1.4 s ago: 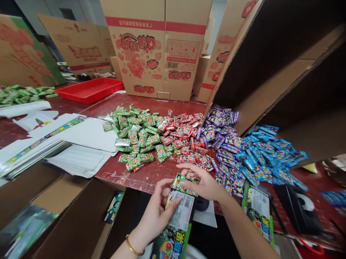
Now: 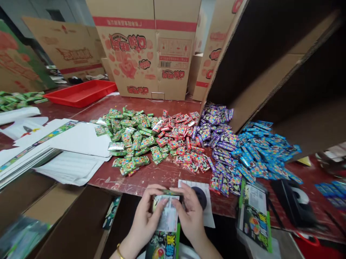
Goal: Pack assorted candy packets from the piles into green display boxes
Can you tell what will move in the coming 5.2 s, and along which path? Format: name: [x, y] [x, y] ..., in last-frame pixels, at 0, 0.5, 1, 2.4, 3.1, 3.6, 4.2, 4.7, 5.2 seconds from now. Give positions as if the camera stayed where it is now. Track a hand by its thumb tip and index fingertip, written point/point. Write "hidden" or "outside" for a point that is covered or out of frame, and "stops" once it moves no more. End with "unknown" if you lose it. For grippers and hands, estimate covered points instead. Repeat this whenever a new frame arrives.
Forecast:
green candy display box: [164, 229] [168, 227] [169, 227] [187, 222] [189, 228] [193, 225] [177, 219] [179, 233] [175, 237]
left hand: [163, 201]/[162, 196] [167, 192]/[167, 194] [175, 201]/[171, 197] [204, 201]/[201, 192] [206, 209]/[200, 196] [199, 227]/[197, 203] [175, 209]/[160, 185] [177, 213]/[174, 194] [178, 204]/[175, 206]
right hand: [175, 200]/[174, 192] [174, 192]/[175, 192] [179, 201]/[178, 198] [211, 184]/[215, 171] [203, 196]/[207, 180] [211, 197]/[208, 177] [194, 204]/[196, 185] [190, 207]/[196, 192] [188, 202]/[196, 186]

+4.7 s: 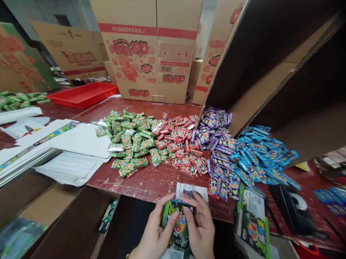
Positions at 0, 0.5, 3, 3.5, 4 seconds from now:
left hand: [175, 215]/[172, 196] [175, 207]/[173, 208] unknown

